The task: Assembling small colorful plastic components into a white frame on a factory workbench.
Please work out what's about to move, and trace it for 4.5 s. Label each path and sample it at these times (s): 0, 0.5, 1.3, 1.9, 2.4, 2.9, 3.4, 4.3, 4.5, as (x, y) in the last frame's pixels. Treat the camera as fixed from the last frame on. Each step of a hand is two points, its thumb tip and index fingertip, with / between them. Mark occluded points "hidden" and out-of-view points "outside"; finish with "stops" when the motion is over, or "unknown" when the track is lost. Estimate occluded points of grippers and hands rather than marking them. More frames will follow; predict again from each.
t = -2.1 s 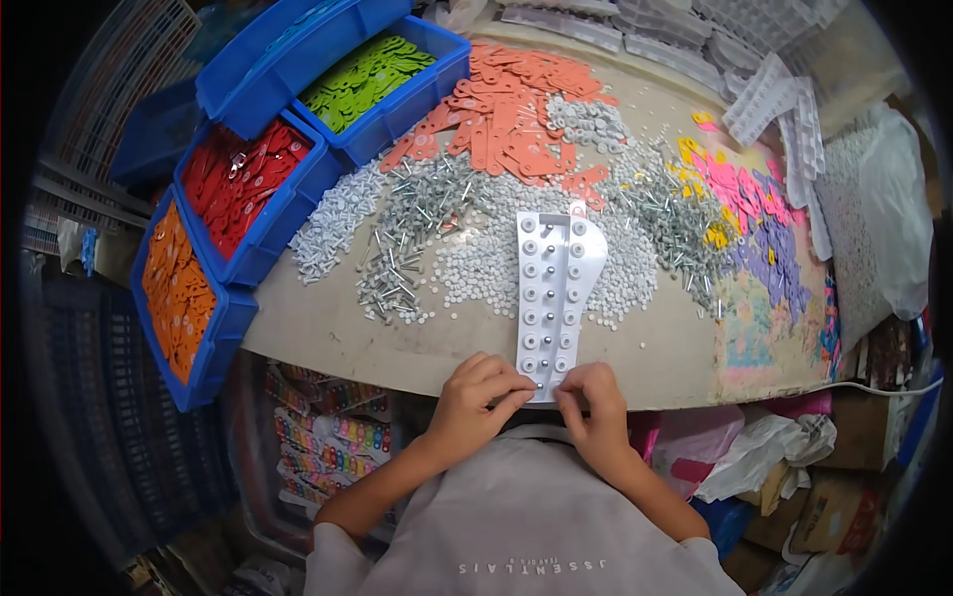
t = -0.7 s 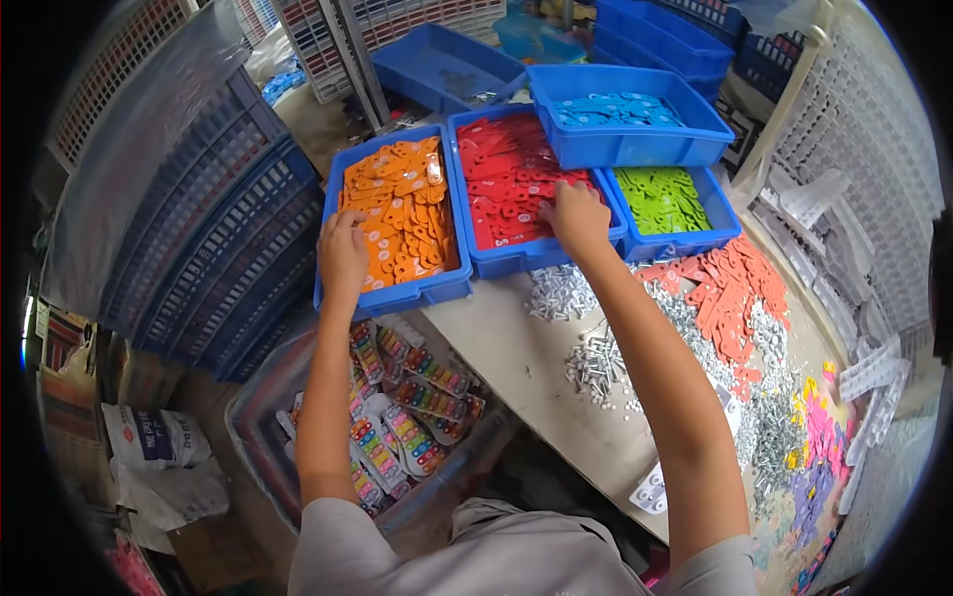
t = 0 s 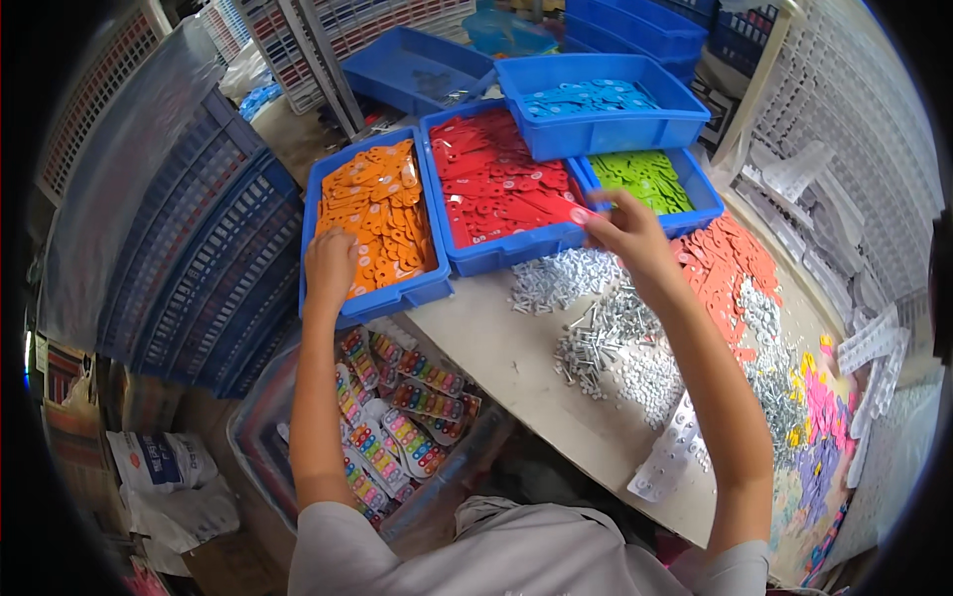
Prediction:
orange xylophone key: hidden (406, 264) (713, 354) (709, 379) stops
red xylophone key: (576, 215) (752, 380) (716, 391) (706, 393) stops
blue xylophone key: hidden hidden hidden hidden hidden hidden hidden (622, 90) (711, 306)
green xylophone key: hidden hidden hidden hidden hidden hidden hidden (746, 369) (765, 410)
left hand: (354, 245)/(349, 244) (389, 244)/(403, 246) (692, 353)/(685, 348) (694, 378)/(694, 365) (695, 169)/(696, 135) (554, 130)/(562, 126) (553, 138)/(553, 141) (613, 99)/(601, 109) (672, 314)/(669, 308)
right hand: (580, 217)/(586, 210) (746, 376)/(744, 380) (717, 396)/(723, 396) (696, 396)/(733, 375) (702, 397)/(733, 380) (689, 258)/(698, 243) (629, 225)/(644, 210) (743, 378)/(742, 357) (752, 417)/(751, 409)

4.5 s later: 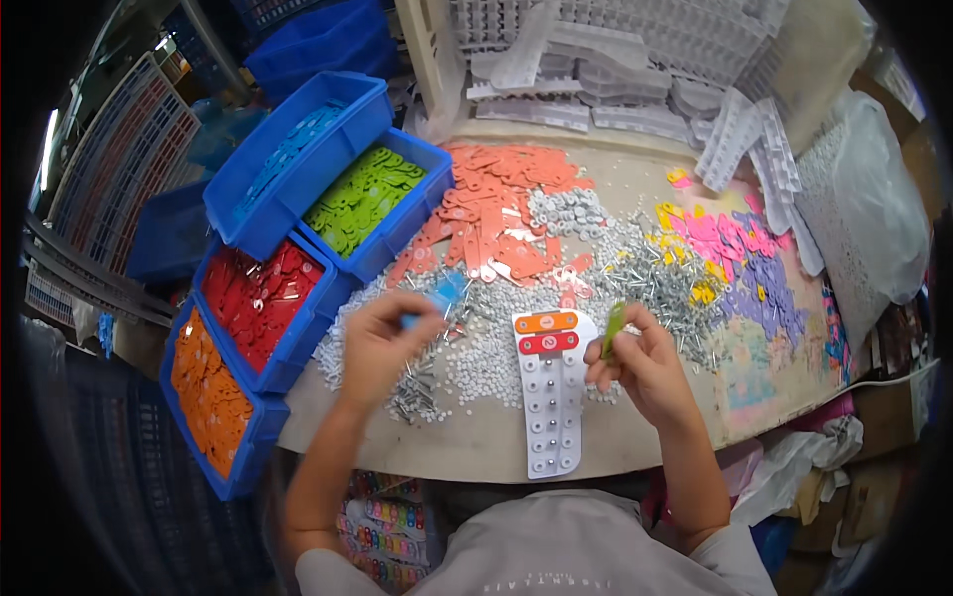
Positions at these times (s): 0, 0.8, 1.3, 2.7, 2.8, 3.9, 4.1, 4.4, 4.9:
blue xylophone key: (439, 297) (515, 379) (518, 368) (550, 363) stops
green xylophone key: (612, 331) (617, 368) (543, 388) (552, 384) stops
salmon xylophone key: hidden hidden hidden hidden hidden (535, 410) (513, 411) (519, 408) (540, 399)
yellow xylophone key: hidden hidden hidden hidden hidden (720, 272) (649, 344) (608, 388) (555, 436)
left hand: (431, 317)/(424, 315) (499, 389)/(496, 379) (496, 367)/(493, 366) (522, 273)/(514, 267) (521, 264)/(512, 262) (519, 401)/(520, 407) (507, 395)/(514, 391) (526, 408)/(534, 388) (522, 406)/(521, 405)
right hand: (612, 338)/(608, 328) (610, 399)/(618, 380) (551, 388)/(556, 379) (667, 341)/(673, 336) (698, 329)/(699, 324) (731, 282)/(732, 280) (671, 351)/(671, 345) (628, 393)/(630, 385) (575, 424)/(579, 422)

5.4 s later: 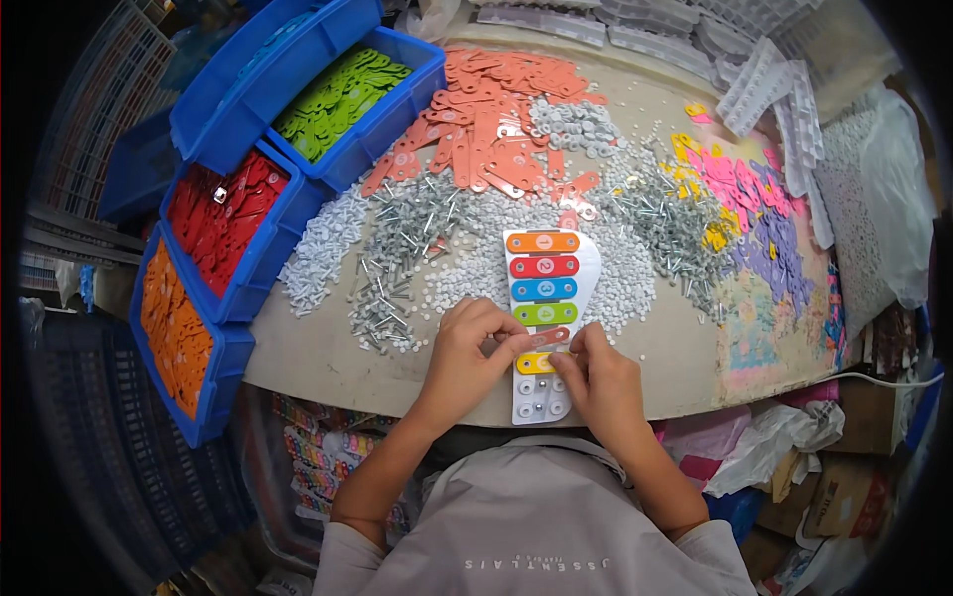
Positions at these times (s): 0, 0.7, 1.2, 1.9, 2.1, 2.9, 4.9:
left hand: (525, 340)/(517, 337) (472, 351)/(464, 353) (477, 347)/(467, 359) (516, 382)/(493, 338) (517, 387)/(493, 340) (476, 365)/(476, 365) (479, 381)/(472, 373)
right hand: (556, 356)/(578, 351) (703, 271)/(703, 270) (746, 205)/(751, 202) (553, 389)/(558, 377) (552, 385)/(566, 373) (766, 278)/(774, 284) (779, 272)/(781, 279)

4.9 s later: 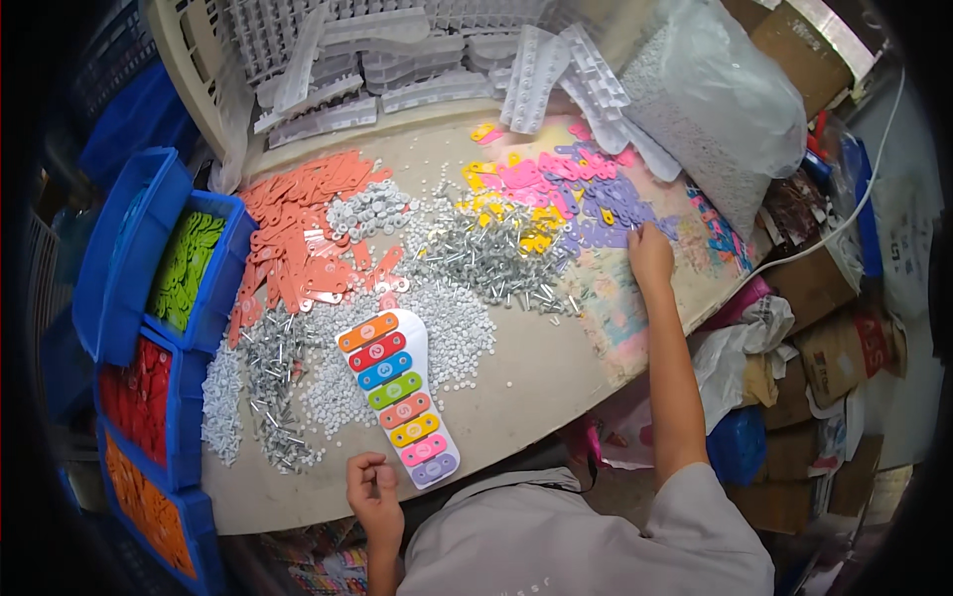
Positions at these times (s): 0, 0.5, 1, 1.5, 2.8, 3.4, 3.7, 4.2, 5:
left hand: (384, 466)/(378, 461) (422, 465)/(408, 448) (136, 412)/(139, 409) (218, 422)/(218, 426) (342, 459)/(342, 453) (350, 458)/(350, 454) stops
right hand: (630, 229)/(637, 234) (490, 398)/(493, 395) (491, 375)/(490, 377) (532, 351)/(531, 357) (557, 257)/(558, 245) (553, 311)/(549, 302) (562, 272)/(556, 259) (560, 285)/(549, 274) (562, 275)/(554, 262)

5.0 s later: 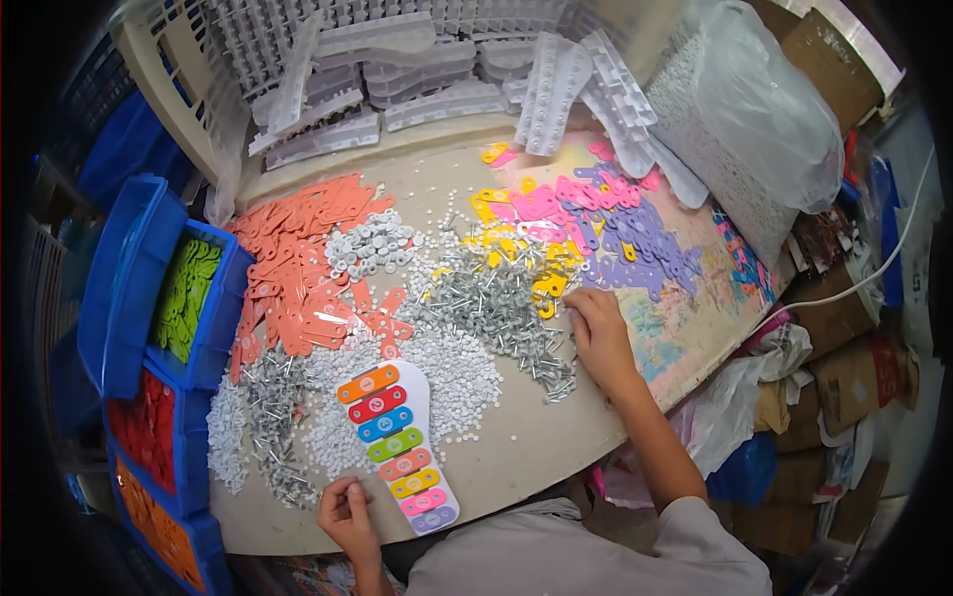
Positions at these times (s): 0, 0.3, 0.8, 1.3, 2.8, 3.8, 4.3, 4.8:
small white pin: hidden hidden hidden (575, 311) (380, 378) stops
left hand: (351, 485)/(352, 482) (353, 484)/(355, 482) (353, 484)/(356, 481) (356, 485)/(357, 481) (355, 379)/(356, 379) (335, 419)/(329, 402) (238, 432)/(239, 429) (246, 416)/(241, 421)
right hand: (578, 314)/(571, 301) (582, 299)/(573, 286) (572, 294)/(573, 286) (577, 315)/(586, 310) (397, 360)/(411, 351) (456, 255)/(465, 249) (546, 228)/(553, 224) (553, 238)/(560, 237)

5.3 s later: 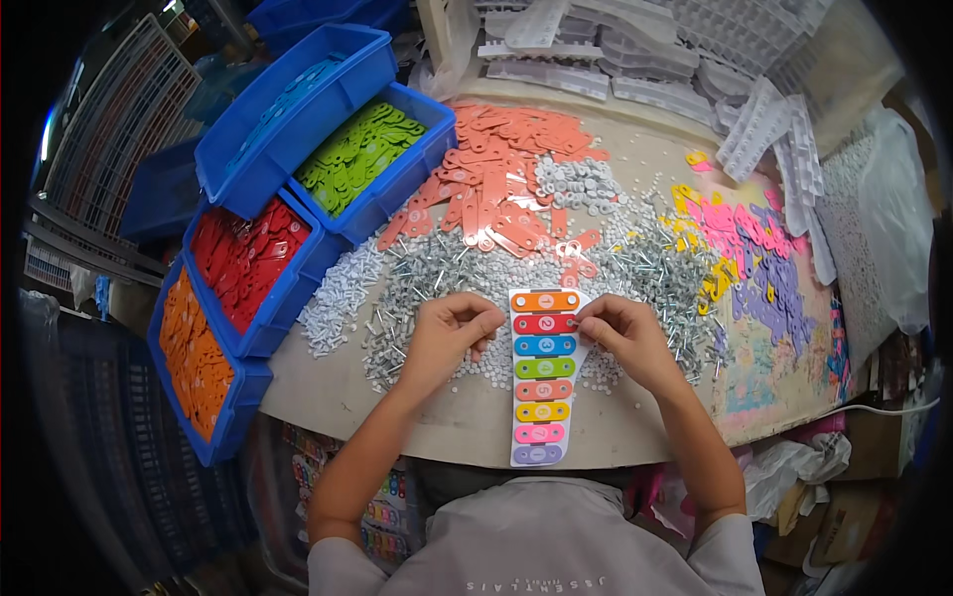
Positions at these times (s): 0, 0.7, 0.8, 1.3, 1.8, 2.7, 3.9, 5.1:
small white pin: (503, 319) (528, 321) stops
left hand: (497, 315)/(498, 317) (528, 321)/(520, 309) (527, 317)/(509, 301) (526, 318)/(505, 311) (461, 326)/(458, 323) (366, 281)/(359, 276) (530, 343)/(511, 316) (377, 266)/(375, 264)
right hand: (586, 322)/(582, 322) (569, 319)/(588, 295) (564, 321)/(585, 305) (555, 325)/(575, 312) (700, 203)/(709, 214) (628, 290)/(633, 292) (565, 345)/(587, 297) (635, 306)/(644, 291)

